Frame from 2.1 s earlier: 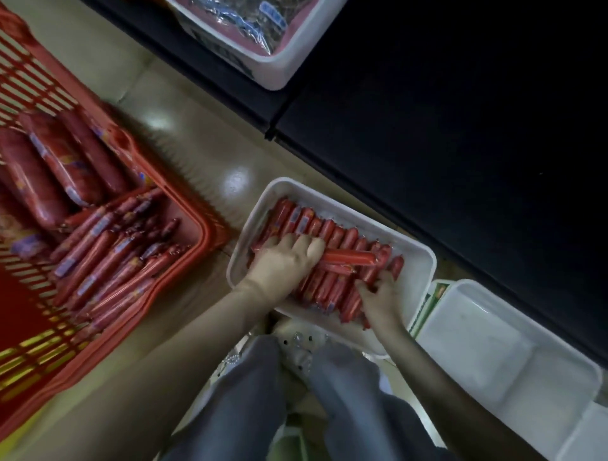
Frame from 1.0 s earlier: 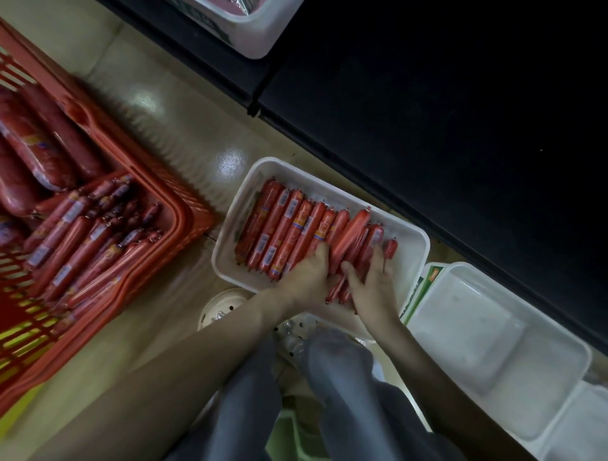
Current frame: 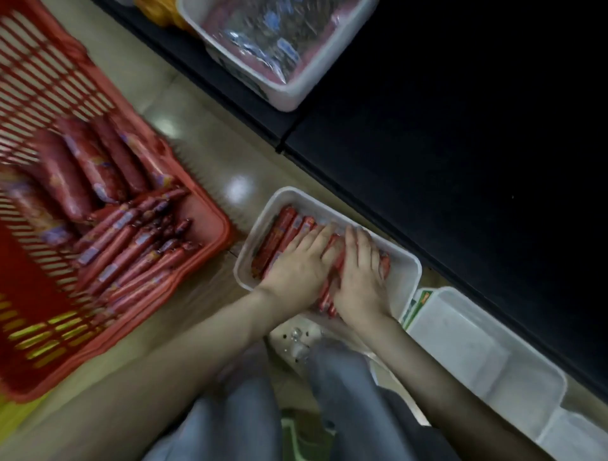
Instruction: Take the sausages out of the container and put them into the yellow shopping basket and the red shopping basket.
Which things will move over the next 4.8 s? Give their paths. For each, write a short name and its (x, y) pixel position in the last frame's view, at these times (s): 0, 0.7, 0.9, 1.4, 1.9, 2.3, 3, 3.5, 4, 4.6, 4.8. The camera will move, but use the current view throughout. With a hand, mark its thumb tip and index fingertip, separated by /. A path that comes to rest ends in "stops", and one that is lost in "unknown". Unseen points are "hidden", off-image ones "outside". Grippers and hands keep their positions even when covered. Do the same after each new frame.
bunch of thin red sausages: hidden outside outside outside outside (230, 206) (333, 255) (318, 256) (323, 265) (329, 270) (330, 268)
left hand: (332, 261)/(338, 230) outside (18, 330)/outside (14, 324)/(15, 322) outside (250, 198)/(247, 166) (327, 251)/(330, 233) (337, 253)/(330, 245) (337, 265)/(335, 257) (333, 284)/(340, 261) (330, 277)/(337, 247)
right hand: (332, 267)/(350, 223) outside outside outside outside (265, 227)/(260, 171) (377, 260)/(375, 251) (348, 279)/(367, 249) (356, 300)/(366, 270) (355, 303)/(365, 284) (354, 307)/(366, 275)

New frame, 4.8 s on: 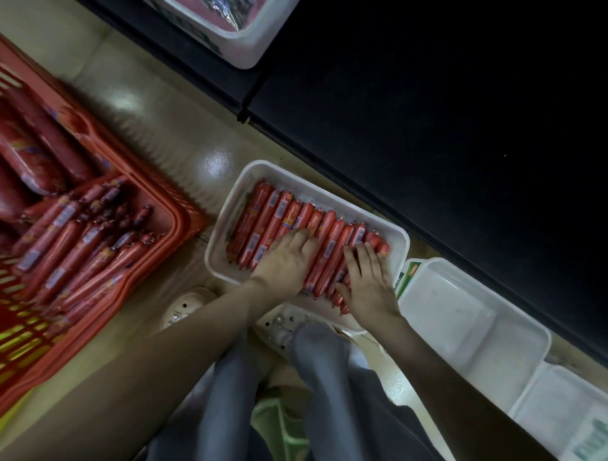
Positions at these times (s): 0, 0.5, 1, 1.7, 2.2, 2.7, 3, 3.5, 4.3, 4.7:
bunch of thin red sausages: outside outside outside outside outside outside (232, 239) (267, 231) (322, 245) (320, 250)
left hand: (312, 259)/(316, 225) (4, 262)/(36, 215) outside outside outside outside (272, 234)/(249, 241) (289, 239)/(280, 217) (332, 248)/(320, 240) (316, 250)/(317, 224)
right hand: (340, 285)/(350, 251) (166, 218)/(161, 164) outside outside outside outside (260, 266)/(269, 164) (317, 253)/(314, 229) (342, 258)/(345, 242) (331, 265)/(332, 231)

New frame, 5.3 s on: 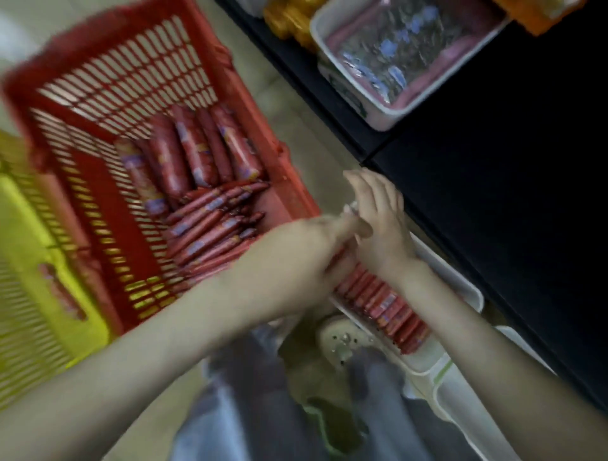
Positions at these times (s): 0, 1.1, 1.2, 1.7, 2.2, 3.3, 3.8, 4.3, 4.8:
thin red sausage: (63, 292) (7, 250) outside (355, 196) (391, 280) hidden hidden hidden hidden
bunch of thin red sausages: hidden hidden hidden hidden hidden (220, 229) (207, 245) (154, 201) hidden
left hand: (357, 247)/(364, 231) (52, 267)/(41, 243) (23, 247)/outside (349, 216)/(351, 194) (354, 294)/(366, 264) (232, 254)/(210, 204) (223, 243)/(216, 220) (163, 172)/(172, 170) unknown
right hand: (350, 206)/(352, 173) (84, 263)/(67, 229) (75, 261)/(51, 220) (343, 195)/(341, 204) (391, 272)/(401, 268) (256, 243)/(230, 192) (234, 254)/(209, 215) (220, 176)/(183, 153) unknown

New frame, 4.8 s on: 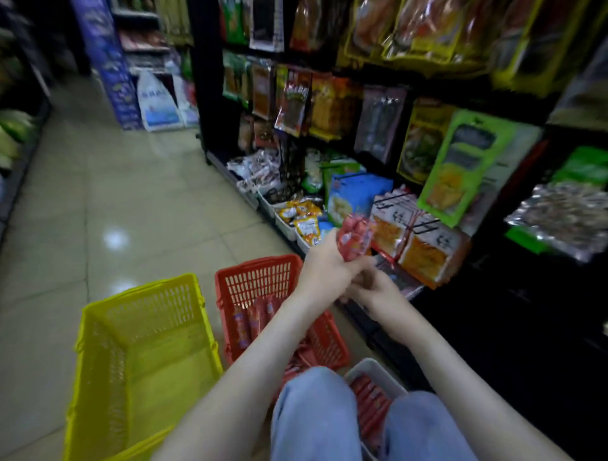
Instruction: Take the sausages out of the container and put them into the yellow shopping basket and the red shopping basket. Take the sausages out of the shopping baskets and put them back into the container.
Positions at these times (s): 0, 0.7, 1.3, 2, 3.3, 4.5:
bunch of thin red sausages: (353, 242) (474, 333) (555, 437) outside outside hidden
left hand: (370, 257)/(358, 245) (508, 317)/(511, 316) (596, 433)/(591, 443) outside outside (300, 300)/(300, 288)
right hand: (341, 289)/(339, 271) (479, 350)/(474, 341) (563, 450)/(556, 435) outside outside (334, 327)/(334, 315)

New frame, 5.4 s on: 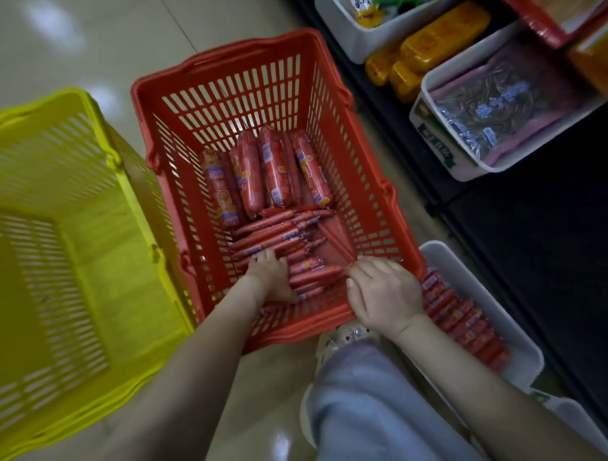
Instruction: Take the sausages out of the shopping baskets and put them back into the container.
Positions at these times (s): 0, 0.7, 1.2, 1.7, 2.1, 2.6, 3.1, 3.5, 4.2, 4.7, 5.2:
bunch of thin red sausages: (290, 273) (347, 199) outside (515, 442) (465, 392) (474, 402) (475, 407) (479, 423) (488, 446) (470, 417) (486, 420)
left hand: (301, 298)/(282, 258) (360, 236)/(334, 200) unknown
right hand: (349, 275)/(352, 274) (413, 257)/(447, 173) unknown

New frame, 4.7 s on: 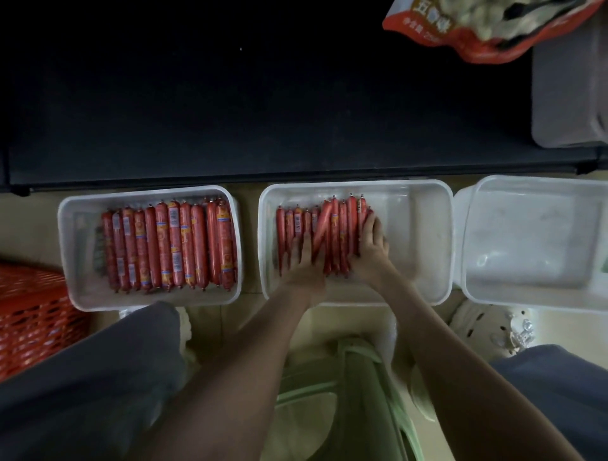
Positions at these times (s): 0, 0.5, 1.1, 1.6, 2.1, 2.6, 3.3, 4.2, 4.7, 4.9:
bunch of thin red sausages: (340, 236) (352, 226) stops
bunch of thin red sausages: hidden hidden hidden outside (5, 336) outside (321, 299) (340, 258) (331, 253) (326, 249)
thin red sausage: hidden hidden hidden hidden hidden hidden (474, 311) (418, 238) stops
left hand: (320, 271)/(318, 230) (314, 244)/(299, 190) outside (8, 376)/outside (10, 359)/outside outside (344, 374)/(333, 413) (356, 281)/(354, 275) (346, 274)/(345, 267) (342, 260)/(335, 260)
right hand: (349, 252)/(372, 214) (340, 242)/(347, 198) outside outside outside outside (438, 283)/(446, 301) (351, 249)/(353, 232) (380, 240)/(395, 213) (376, 263)/(392, 222)

